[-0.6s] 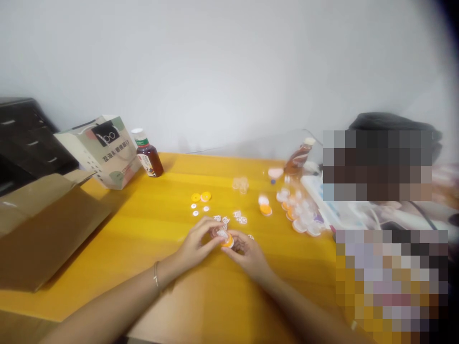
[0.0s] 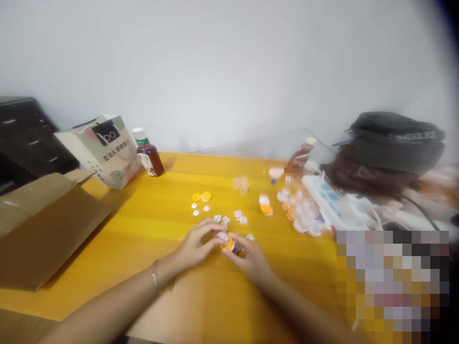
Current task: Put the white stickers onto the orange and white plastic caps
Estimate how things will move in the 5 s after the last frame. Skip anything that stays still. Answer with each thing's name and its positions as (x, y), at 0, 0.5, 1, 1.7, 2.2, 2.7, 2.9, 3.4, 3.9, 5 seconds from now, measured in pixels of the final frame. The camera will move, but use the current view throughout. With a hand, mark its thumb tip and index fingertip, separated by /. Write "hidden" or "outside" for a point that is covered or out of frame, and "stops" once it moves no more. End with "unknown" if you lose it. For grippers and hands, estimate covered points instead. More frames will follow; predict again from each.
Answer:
clear plastic cover: (222, 236) (224, 236) (225, 235) (222, 239) (224, 239) (224, 241) (222, 240) (223, 236) (221, 241) (233, 238)
left hand: (222, 239)/(227, 228) (222, 238)/(226, 218) (221, 234)/(225, 218) (224, 239)/(222, 223) (222, 241)/(226, 231) (222, 235)/(223, 227) (226, 242)/(223, 242) (225, 240)/(225, 234) (231, 254)/(232, 244) (231, 257)/(226, 235)
right hand: (224, 250)/(221, 240) (224, 249)/(223, 244) (224, 247)/(227, 244) (222, 252)/(228, 246) (223, 251)/(227, 246) (224, 250)/(225, 244) (223, 253)/(225, 250) (225, 250)/(222, 245) unknown

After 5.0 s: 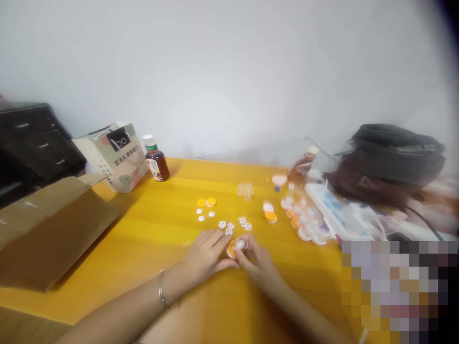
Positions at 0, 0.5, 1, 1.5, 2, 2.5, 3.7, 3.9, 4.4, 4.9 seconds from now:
orange and white plastic cap: (234, 248) (261, 222) (280, 204) hidden hidden hidden hidden hidden hidden hidden
small white disc: (199, 211) (199, 211) (199, 211) (199, 211) (199, 211) (199, 211) (202, 208) (202, 208) (224, 240) (223, 242)
white plastic cap: (268, 206) (268, 206) (268, 206) (268, 206) (256, 207) (251, 203) stops
orange plastic disc: (270, 216) (270, 216) (270, 216) (270, 216) (260, 214) (258, 211) stops
left hand: (237, 263)/(232, 241) (225, 261)/(229, 245) (190, 244)/(198, 235) (192, 246)/(199, 227) (191, 248)/(199, 230) (188, 248)/(197, 233) (203, 210)/(204, 209) (204, 208)/(203, 212) (226, 242)/(229, 245) (206, 206)/(208, 201)

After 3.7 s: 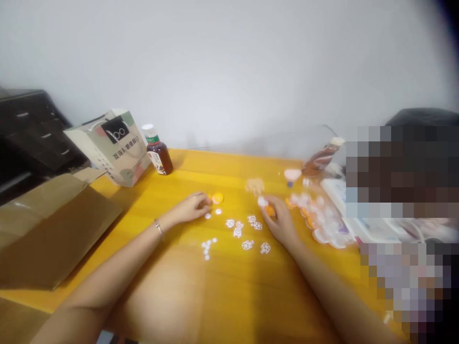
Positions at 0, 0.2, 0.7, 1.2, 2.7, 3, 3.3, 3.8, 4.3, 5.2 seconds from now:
orange plastic disc: (207, 199) (207, 199) (207, 199) (207, 197) (231, 243) stops
small white disc: (208, 205) (208, 205) (232, 241) (231, 245) hidden hidden hidden hidden hidden hidden
left hand: (209, 208)/(210, 206) (210, 206)/(209, 209) (234, 244)/(238, 246) (212, 205)/(214, 198) (212, 227)/(216, 226) unknown
right hand: (264, 208)/(263, 198) (264, 208)/(262, 199) (251, 233)/(243, 228) (247, 238)/(238, 232) (245, 236)/(235, 230) (246, 235)/(237, 231) (246, 235)/(236, 231) (242, 237)/(237, 235) (238, 237)/(237, 239) (239, 234)/(238, 237)

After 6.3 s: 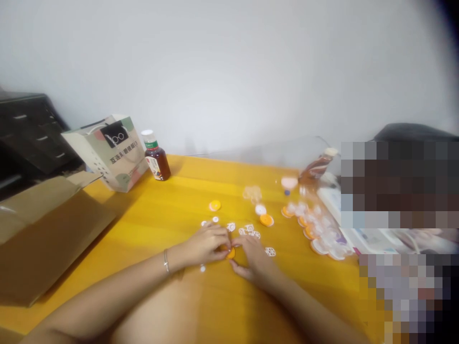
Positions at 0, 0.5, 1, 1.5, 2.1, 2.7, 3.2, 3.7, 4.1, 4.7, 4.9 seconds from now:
left hand: (229, 251)/(228, 251) (225, 252)/(229, 248) (220, 258)/(232, 249) (219, 259)/(231, 251) (219, 258)/(232, 251) (219, 260)/(230, 253) (219, 261)/(231, 251) (207, 243)/(211, 244) (212, 251)/(212, 249) (216, 246)/(218, 246) (221, 251)/(221, 251)
right hand: (235, 258)/(231, 248) (234, 257)/(231, 248) (233, 254)/(228, 247) (232, 255)/(227, 250) (231, 255)/(228, 254) (231, 255)/(229, 258) (231, 254)/(229, 255) (233, 253)/(228, 246) stops

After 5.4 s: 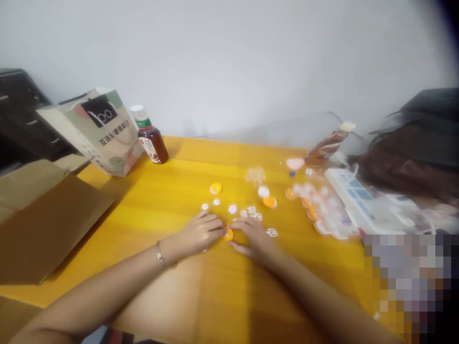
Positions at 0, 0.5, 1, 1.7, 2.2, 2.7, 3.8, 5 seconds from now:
left hand: (222, 235)/(226, 233) (220, 237)/(225, 236) (209, 253)/(209, 247) (212, 249)/(211, 249) (219, 241)/(222, 238) (223, 240)/(227, 237) (221, 246)/(224, 243) (226, 230)/(229, 232)
right hand: (233, 240)/(230, 229) (234, 239)/(230, 230) (231, 241)/(230, 228) (235, 239)/(230, 228) (235, 238)/(229, 229) (235, 239)/(230, 229) (234, 239)/(230, 230) (233, 238)/(237, 222)

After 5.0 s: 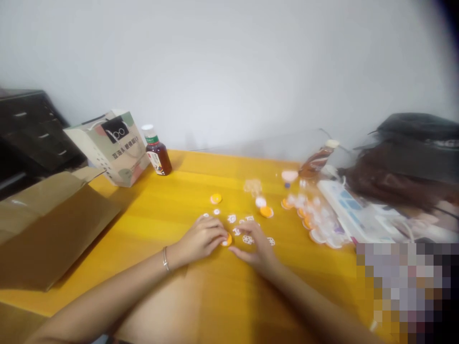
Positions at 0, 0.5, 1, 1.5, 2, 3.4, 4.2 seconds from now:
orange plastic disc: (227, 240) (232, 241) (226, 247) (226, 249) (226, 247) (235, 232) (231, 237)
white plastic cap: (260, 202) (260, 202) (261, 202) (262, 202) (254, 194) (228, 228) (229, 236)
orange plastic disc: (266, 211) (266, 211) (269, 212) (260, 210) (249, 207) stops
left hand: (226, 238)/(229, 240) (229, 238)/(233, 237) (269, 217)/(275, 211) (260, 210)/(259, 206) (251, 196)/(251, 197) (226, 234)/(232, 221) (228, 241)/(236, 227)
right hand: (232, 246)/(236, 230) (229, 248)/(230, 235) (228, 257)/(228, 242) (228, 258)/(227, 243) (228, 255)/(228, 241) (234, 239)/(234, 226) (232, 244)/(232, 232)

